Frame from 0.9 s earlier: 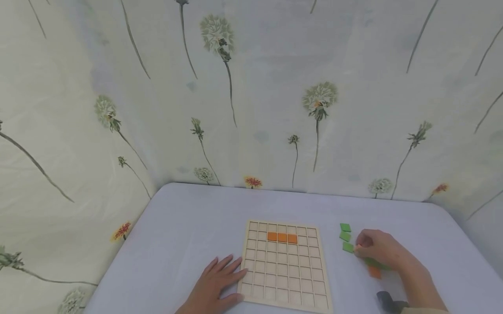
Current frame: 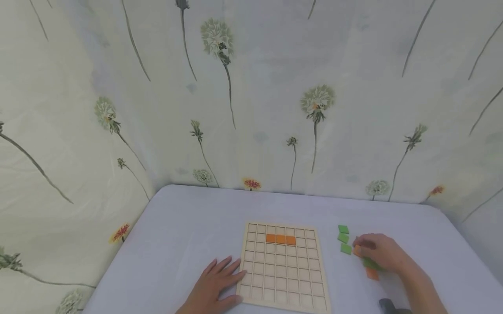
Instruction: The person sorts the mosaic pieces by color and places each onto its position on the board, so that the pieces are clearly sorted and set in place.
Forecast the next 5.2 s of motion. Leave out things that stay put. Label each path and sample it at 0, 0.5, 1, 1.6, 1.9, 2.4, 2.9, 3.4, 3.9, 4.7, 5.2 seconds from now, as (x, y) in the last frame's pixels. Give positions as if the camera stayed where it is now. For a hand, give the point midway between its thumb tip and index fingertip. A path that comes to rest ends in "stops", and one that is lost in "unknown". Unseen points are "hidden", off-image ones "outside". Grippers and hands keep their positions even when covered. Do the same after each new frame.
orange square mosaic tile: (357, 250) (357, 251) (359, 250) (357, 249) (356, 249) (352, 247) (350, 245) (346, 244) (341, 246) (335, 244) (331, 244)
right hand: (361, 244) (362, 242) (362, 241) (362, 240) (360, 239) (357, 238) (355, 237) (352, 237) (346, 238) (341, 236) (338, 236)

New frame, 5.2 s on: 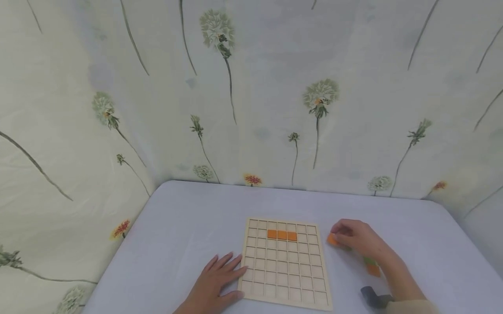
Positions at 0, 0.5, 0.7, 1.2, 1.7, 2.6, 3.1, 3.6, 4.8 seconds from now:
orange square mosaic tile: (332, 240) (329, 240) (327, 240) (324, 239) (321, 238) (312, 238) (309, 238) (304, 237) (302, 237)
right hand: (339, 233) (336, 233) (335, 233) (331, 232) (327, 232) (319, 231) (315, 231) (311, 229) (308, 230)

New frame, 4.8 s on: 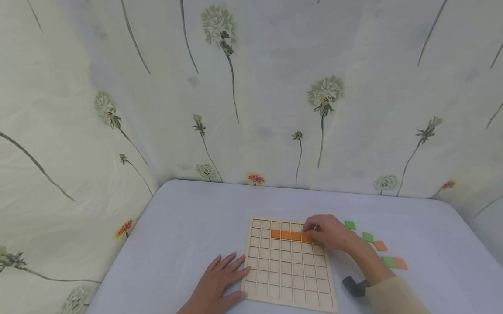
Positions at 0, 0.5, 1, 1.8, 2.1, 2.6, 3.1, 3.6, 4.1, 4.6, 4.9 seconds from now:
right hand: (313, 230) (312, 227) (314, 226) (328, 223) (336, 226) (352, 225) (366, 226) (378, 230) (385, 233) (384, 234) (383, 238)

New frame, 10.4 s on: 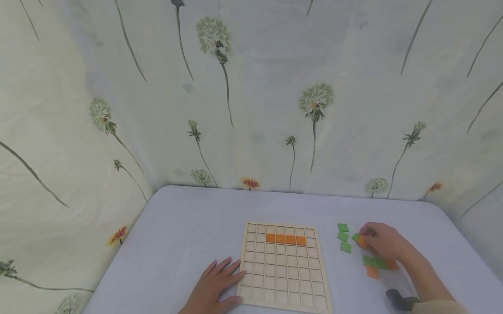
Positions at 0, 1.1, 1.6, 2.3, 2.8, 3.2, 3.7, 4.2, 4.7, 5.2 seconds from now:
orange square mosaic tile: (362, 242) (346, 236) (335, 234) (313, 231) (294, 234) (282, 236) (275, 240) (271, 243) stops
right hand: (367, 234) (352, 230) (340, 229) (319, 225) (300, 227) (290, 229) (283, 233) (279, 235) (278, 237) (277, 239)

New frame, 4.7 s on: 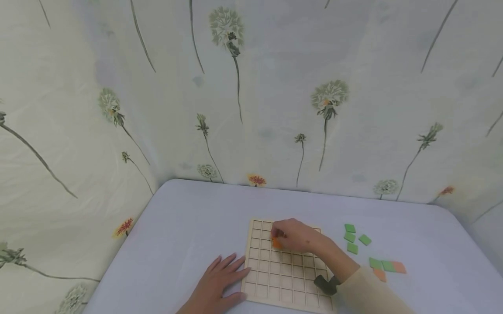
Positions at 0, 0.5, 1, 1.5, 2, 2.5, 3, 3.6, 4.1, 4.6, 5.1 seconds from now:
right hand: (285, 235) (283, 238) (282, 238) (283, 237) (283, 236) (283, 236) (286, 233) (305, 237) (330, 237) (358, 243) (383, 245)

